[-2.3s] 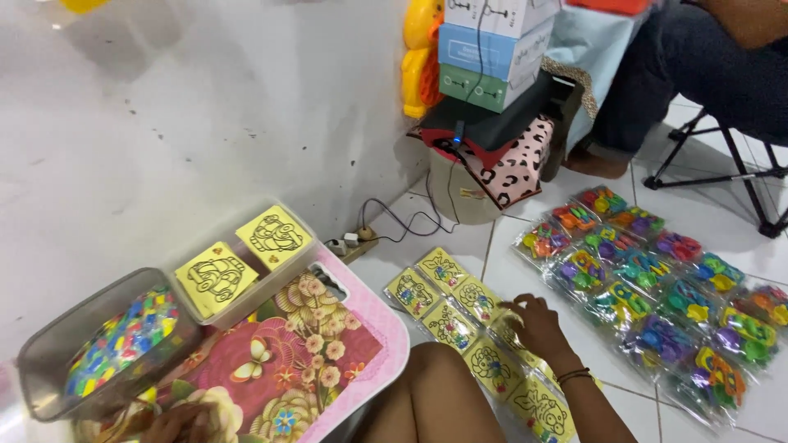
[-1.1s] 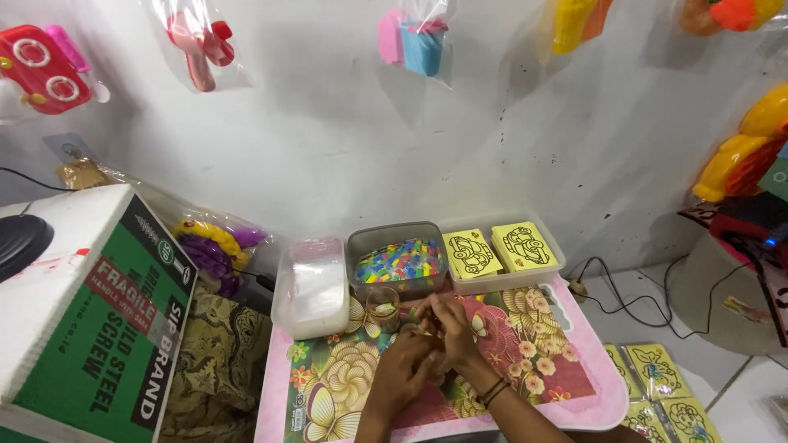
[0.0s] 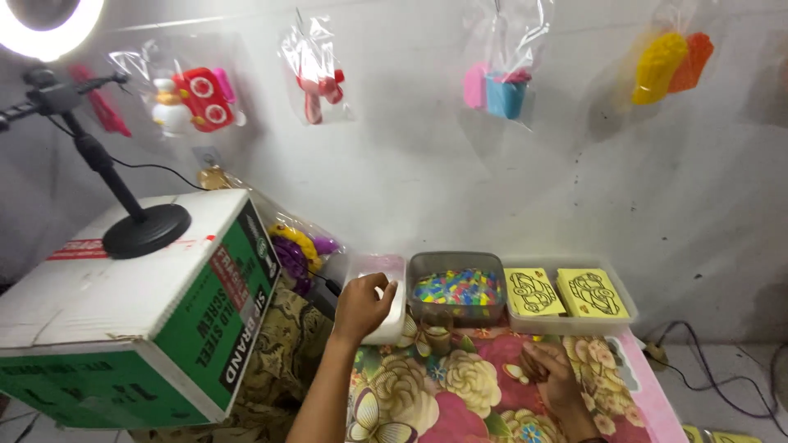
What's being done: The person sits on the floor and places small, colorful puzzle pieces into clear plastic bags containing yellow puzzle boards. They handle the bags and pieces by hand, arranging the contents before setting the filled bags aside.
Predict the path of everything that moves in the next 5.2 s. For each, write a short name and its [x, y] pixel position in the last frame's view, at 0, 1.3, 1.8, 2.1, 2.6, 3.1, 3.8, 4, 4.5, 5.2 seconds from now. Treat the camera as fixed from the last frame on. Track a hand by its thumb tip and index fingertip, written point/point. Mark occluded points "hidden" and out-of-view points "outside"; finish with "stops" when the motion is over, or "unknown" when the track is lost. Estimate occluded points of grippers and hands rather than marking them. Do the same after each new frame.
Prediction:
clear plastic bag: [379, 293] [417, 243] [507, 359] [503, 356] [518, 355] [515, 346] [508, 344] [503, 354] stops
left hand: [393, 286]/[384, 297] [425, 258]/[420, 262] [497, 380]/[497, 377] [489, 393]/[489, 385] [489, 364]/[477, 346] [501, 372]/[489, 360] [484, 361]/[484, 360] [478, 355]/[477, 359] [473, 354]/[473, 357] [478, 357]/[478, 365]
right hand: [530, 345]/[544, 369] [533, 341]/[531, 358] [518, 348]/[503, 342] [521, 340]/[516, 339] [556, 337]/[550, 330] [550, 337]/[547, 332] [540, 343]/[539, 337] [539, 343]/[536, 337] stops

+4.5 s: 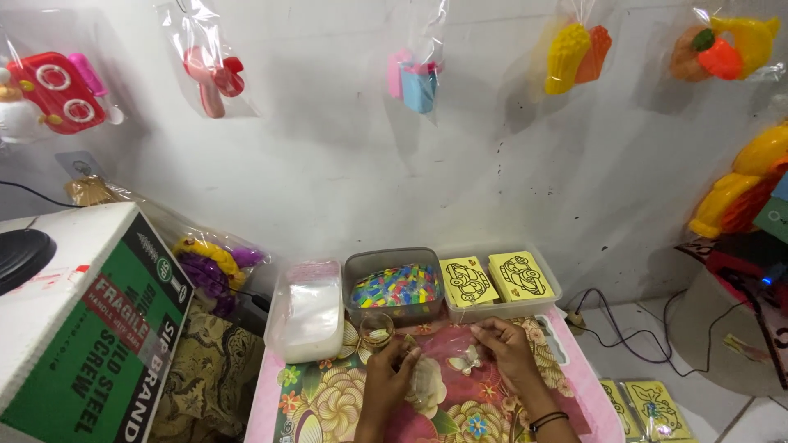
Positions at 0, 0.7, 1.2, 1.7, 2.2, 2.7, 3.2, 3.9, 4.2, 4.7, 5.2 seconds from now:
yellow card with car drawing: [468, 281] [468, 281] [468, 281] [468, 281] [464, 278] [500, 258] [502, 321] [503, 325] [498, 326] [484, 333] [477, 336]
left hand: [418, 354]/[418, 356] [423, 356]/[424, 363] [419, 350]/[415, 373] [415, 350]/[419, 364] [412, 350]/[416, 365] [411, 348]/[413, 366] [412, 349]/[415, 366] [415, 350]/[419, 362] stops
right hand: [475, 333]/[472, 330] [476, 331]/[472, 330] [485, 330]/[475, 330] [512, 315]/[498, 319] [471, 287]/[496, 287] [519, 276]/[530, 268] [524, 314]/[527, 304] [529, 317]/[531, 308] [524, 319]/[522, 307] [488, 331]/[500, 309] [486, 333]/[502, 307]

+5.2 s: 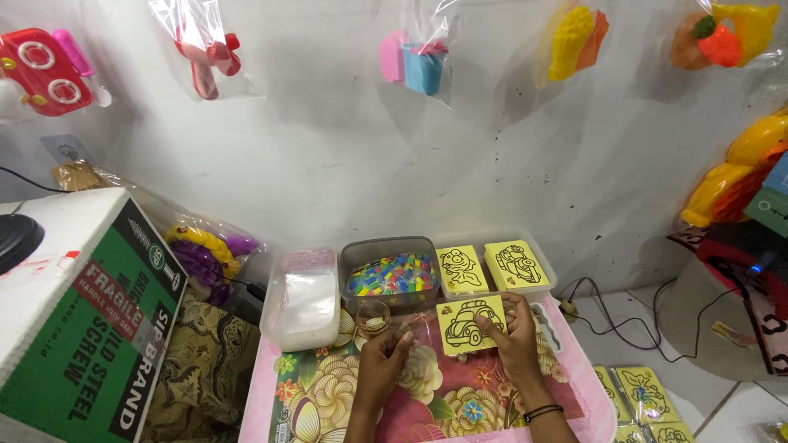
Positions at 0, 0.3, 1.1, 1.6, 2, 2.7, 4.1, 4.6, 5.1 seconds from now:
yellow card with car drawing: [472, 325] [462, 329] [449, 338] [443, 340] [441, 342] [429, 344] [422, 342] stops
left hand: [410, 336]/[416, 347] [412, 339]/[416, 352] [414, 342]/[418, 349] [418, 351]/[417, 349] [416, 348]/[416, 344] [416, 346]/[413, 333] [415, 344]/[412, 330] [407, 339]/[412, 334] [407, 339]/[412, 329]
right hand: [481, 322]/[496, 296] [483, 325]/[484, 299] [475, 327]/[484, 300] [474, 328]/[481, 301] [473, 330]/[478, 304] [469, 331]/[470, 308] [478, 324]/[474, 290] [473, 332]/[469, 298] [513, 307]/[511, 291]

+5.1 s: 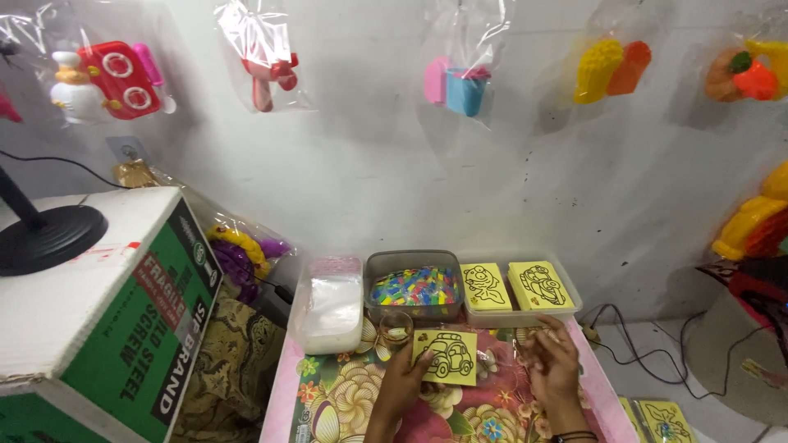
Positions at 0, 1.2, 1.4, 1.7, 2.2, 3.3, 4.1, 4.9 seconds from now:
strip of small colorful pieces: hidden [396, 290] [406, 284] [513, 302] [534, 362] [488, 344] [466, 352] [457, 357]
left hand: [431, 355]/[436, 346] [429, 356]/[434, 348] [429, 354]/[435, 349] [430, 352]/[436, 350] [431, 353]/[436, 353] [428, 352]/[436, 347] [435, 359]/[438, 354] [441, 364]/[438, 362]
right hand: [540, 332]/[539, 316] [392, 303]/[387, 297] [404, 288]/[404, 282] [502, 307]/[510, 306] [519, 367]/[525, 342] [484, 352]/[495, 336] [470, 356]/[473, 352] [469, 372]/[466, 356]

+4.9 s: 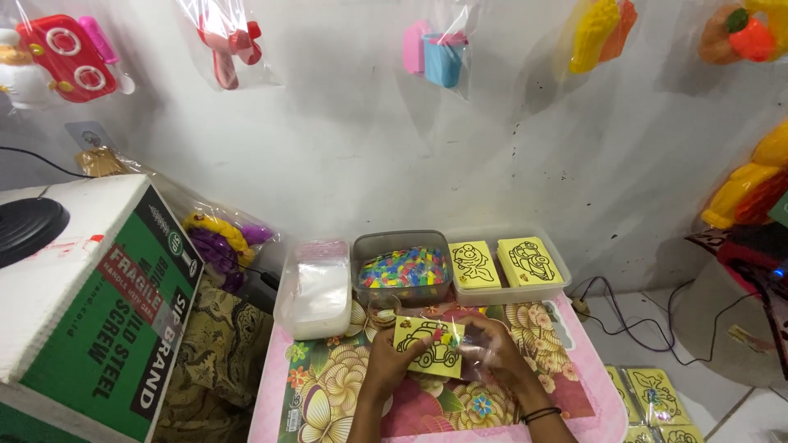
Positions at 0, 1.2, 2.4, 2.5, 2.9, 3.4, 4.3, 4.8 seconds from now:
yellow card with car drawing: [428, 346] [438, 354] [443, 356] [443, 356] [440, 353] [432, 340] [441, 355] [441, 353]
strip of small colorful pieces: [445, 335] [439, 332] [438, 334] [438, 335] [431, 331] [420, 322] stops
left hand: [428, 343]/[426, 340] [426, 339]/[427, 357] [430, 344]/[431, 355] [428, 344]/[431, 354] [424, 338]/[426, 357] [413, 330]/[423, 341] [423, 336]/[431, 350] [421, 335]/[426, 353]
right hand: [457, 349]/[453, 333] [452, 344]/[456, 338] [450, 343]/[462, 343] [450, 343]/[463, 344] [460, 333]/[472, 333] [509, 316]/[501, 309] [416, 296]/[407, 296] [406, 320]/[400, 323]

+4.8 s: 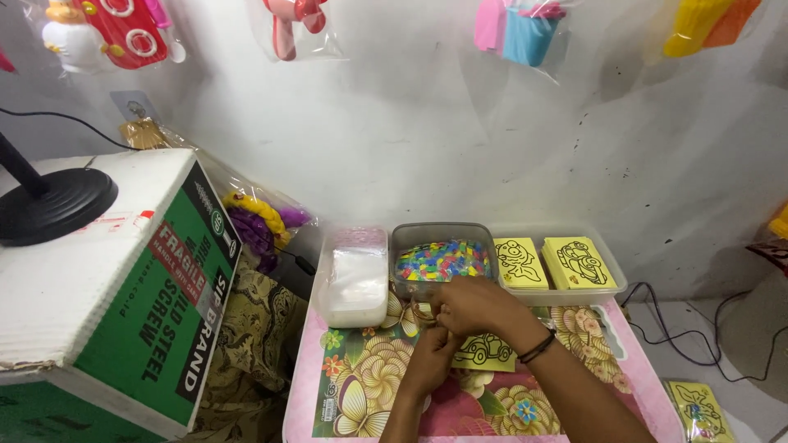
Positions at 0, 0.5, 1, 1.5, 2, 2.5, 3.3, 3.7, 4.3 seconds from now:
clear plastic bag: [485, 353] [487, 348] [489, 337] [489, 335] [491, 335] [490, 337] [489, 335] [490, 334] [489, 342]
yellow card with car drawing: [483, 353] [482, 346] [473, 336] [474, 335] [475, 334] [474, 336] [473, 335] [473, 333] [472, 342]
thin wooden stick: hidden [435, 303] [549, 305] [587, 311] [577, 322] [573, 327] [582, 325] [556, 334] [534, 343]
right hand: [452, 317]/[444, 319] [442, 307]/[441, 306] [560, 303]/[564, 303] [584, 312]/[587, 312] [571, 323]/[572, 319] [573, 330]/[579, 336] [571, 328]/[571, 325] [559, 344]/[555, 337] [535, 353]/[532, 345]

